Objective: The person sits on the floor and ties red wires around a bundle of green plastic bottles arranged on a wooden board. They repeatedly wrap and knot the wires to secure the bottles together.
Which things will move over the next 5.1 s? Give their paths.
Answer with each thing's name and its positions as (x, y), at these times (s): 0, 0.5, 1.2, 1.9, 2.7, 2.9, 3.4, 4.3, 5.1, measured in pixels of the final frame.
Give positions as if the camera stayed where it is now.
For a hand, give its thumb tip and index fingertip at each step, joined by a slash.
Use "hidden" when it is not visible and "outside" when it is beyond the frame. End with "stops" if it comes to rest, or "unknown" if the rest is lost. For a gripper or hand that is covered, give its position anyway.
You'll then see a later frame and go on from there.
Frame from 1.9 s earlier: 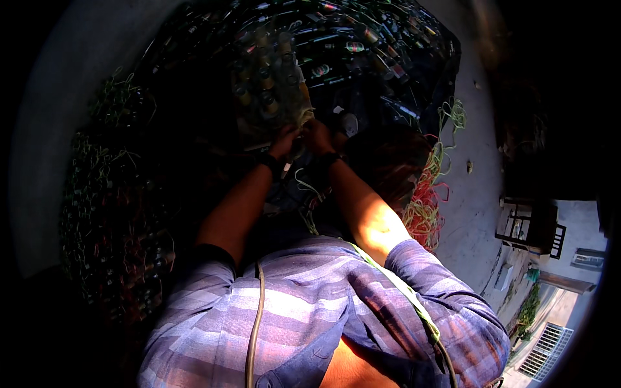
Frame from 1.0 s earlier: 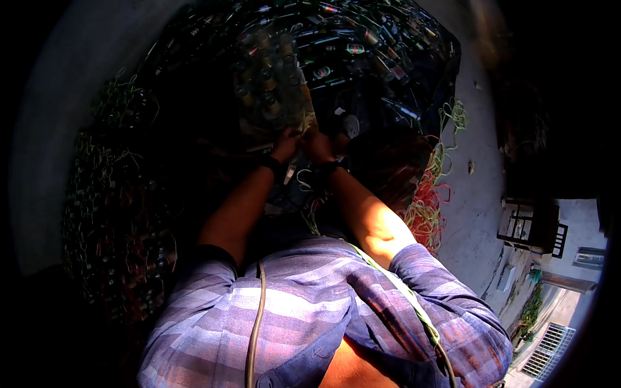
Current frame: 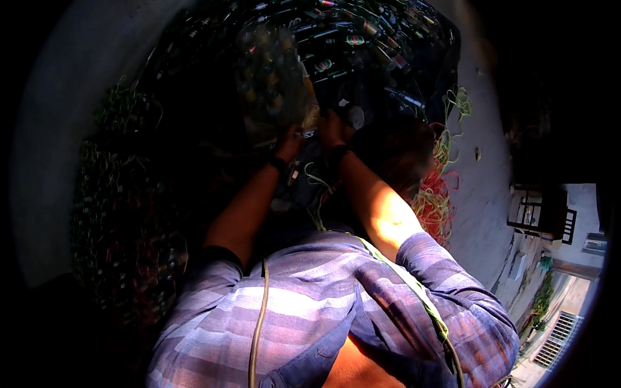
left hand: (302, 137)/(303, 131) (297, 138)/(298, 131) (294, 155)/(293, 142) (293, 157)/(294, 153) (278, 157)/(284, 153) (284, 161)/(289, 158) (284, 157)/(288, 157) (294, 156)/(294, 154) (290, 134)/(293, 135)
right hand: (318, 117)/(319, 114) (303, 119)/(302, 116) (299, 129)/(297, 122) (289, 144)/(293, 138) (285, 135)/(288, 133) (288, 138)/(290, 136) (291, 135)/(295, 133) (299, 151)/(300, 146) (286, 172)/(283, 164)

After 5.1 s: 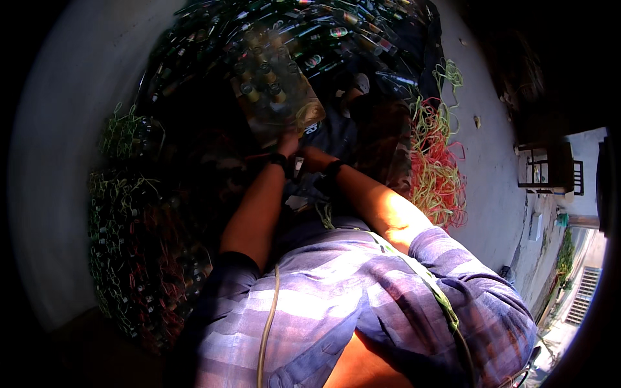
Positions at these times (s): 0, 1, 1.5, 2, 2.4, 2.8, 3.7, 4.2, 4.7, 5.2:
left hand: (296, 131)/(298, 132) (298, 133)/(298, 131) (291, 140)/(292, 136) (288, 135)/(283, 127) (292, 134)/(287, 127) (293, 135)/(289, 127) (288, 136)/(278, 122) (287, 134)/(279, 120) (290, 133)/(288, 133) (274, 128)/(272, 125)
right hand: (298, 167)/(294, 160) (300, 114)/(300, 116) (303, 112)/(305, 112) (304, 111)/(304, 111) (311, 120)/(311, 115) (306, 115)/(304, 116) (306, 118)/(306, 116) (303, 132)/(304, 126) (291, 144)/(289, 136) (286, 131)/(289, 125)

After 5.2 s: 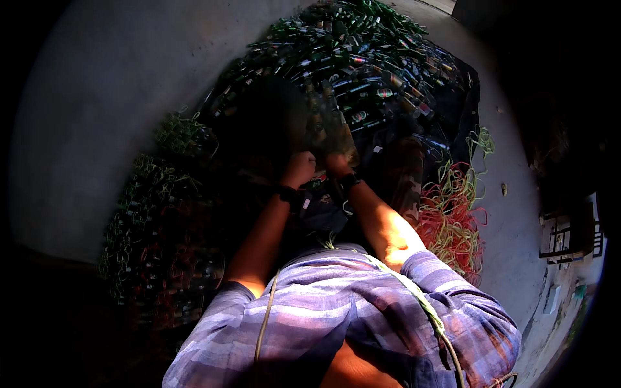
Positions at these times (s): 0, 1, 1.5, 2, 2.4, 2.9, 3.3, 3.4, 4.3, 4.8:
red tying cord: hidden (257, 144) (257, 142) (337, 129) (334, 132) (334, 143) (332, 144) (331, 145) (348, 112) (334, 105)
left hand: (318, 159)/(317, 157) (331, 143)/(330, 121) (333, 136)/(334, 126) (332, 136)/(332, 125) (331, 136)/(332, 124) (324, 139)/(334, 129) (329, 148)/(333, 141) (329, 150)/(330, 146) (329, 132)/(327, 144) (319, 129)/(321, 137)
right hand: (328, 169)/(332, 164) (328, 134)/(328, 134) (327, 116)/(330, 117) (340, 126)/(344, 128) (342, 136)/(340, 136) (340, 145)/(340, 147) (338, 155)/(338, 154) (337, 155)/(336, 153) (376, 94)/(367, 97) (361, 94)/(358, 99)

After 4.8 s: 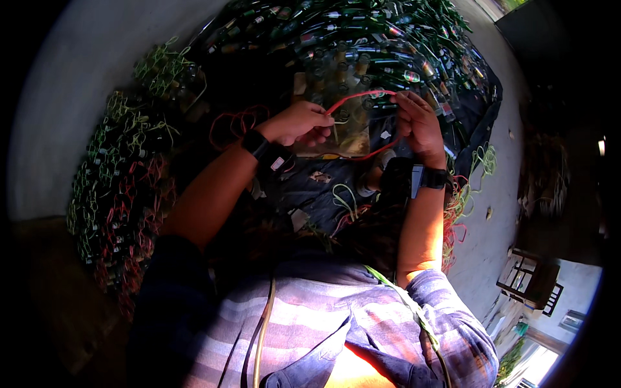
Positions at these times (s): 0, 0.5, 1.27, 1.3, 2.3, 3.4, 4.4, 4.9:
red tying cord: (361, 94) (347, 93) (339, 95) (340, 93) (327, 47) (339, 54) (367, 86) (370, 95)
left hand: (333, 118)/(331, 126) (320, 110)/(323, 119) (308, 92)/(308, 100) (308, 92)/(308, 100) (309, 64)/(305, 67) (313, 66)/(311, 67) (335, 94)/(333, 88) (346, 120)/(341, 104)
right hand: (401, 95)/(395, 99) (384, 96)/(379, 100) (378, 103)/(376, 109) (380, 104)/(378, 110) (345, 39)/(350, 42) (369, 67)/(368, 69) (375, 117)/(371, 116) (366, 131)/(363, 131)

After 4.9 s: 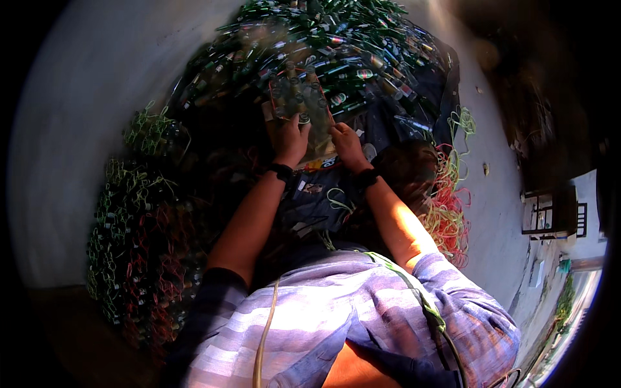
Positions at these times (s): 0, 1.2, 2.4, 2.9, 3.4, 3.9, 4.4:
red tying cord: (321, 98) (320, 102) (281, 112) (307, 126) (324, 121) (325, 122) (315, 117)
left hand: (308, 125)/(300, 114) (306, 129)/(297, 115) (313, 132)/(303, 116) (317, 130)/(315, 120) (318, 122)/(312, 112) (318, 124)/(311, 109) (313, 125)/(305, 113)
right hand: (329, 129)/(328, 131) (325, 141)/(325, 136) (308, 135)/(310, 136) (302, 122)/(304, 119) (301, 112)/(305, 108) (312, 109)/(317, 105) (319, 126)/(318, 123)

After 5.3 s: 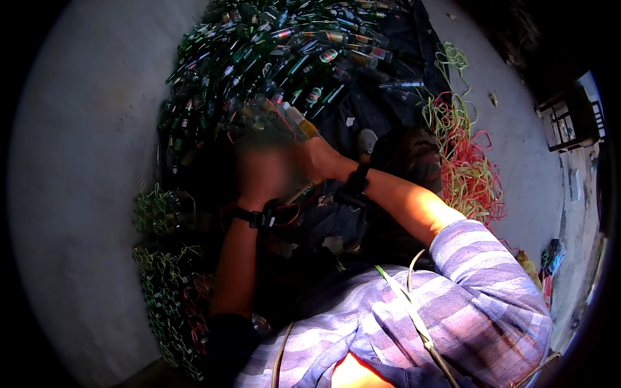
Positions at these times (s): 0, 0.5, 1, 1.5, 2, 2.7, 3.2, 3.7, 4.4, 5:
red tying cord: (285, 126) (287, 122) (288, 125) (289, 135) (291, 134) (285, 151) (275, 152) (269, 149) (272, 145) (273, 150)
left hand: (282, 159)/(283, 153) (287, 155)/(288, 151) (293, 156)/(292, 152) (290, 157)/(289, 154) (287, 155)/(283, 152) (268, 156)/(269, 153) (261, 154)/(255, 151) (252, 143)/(249, 139) (256, 133)/(256, 129) (256, 136)/(257, 131)
right hand: (295, 162)/(294, 158) (293, 159)/(290, 156) (296, 161)/(296, 161) (301, 158)/(295, 155) (304, 157)/(303, 152) (306, 153)/(308, 150) (296, 155)/(292, 151) (298, 158)/(289, 152) (295, 161)/(289, 158) (302, 163)/(295, 157)

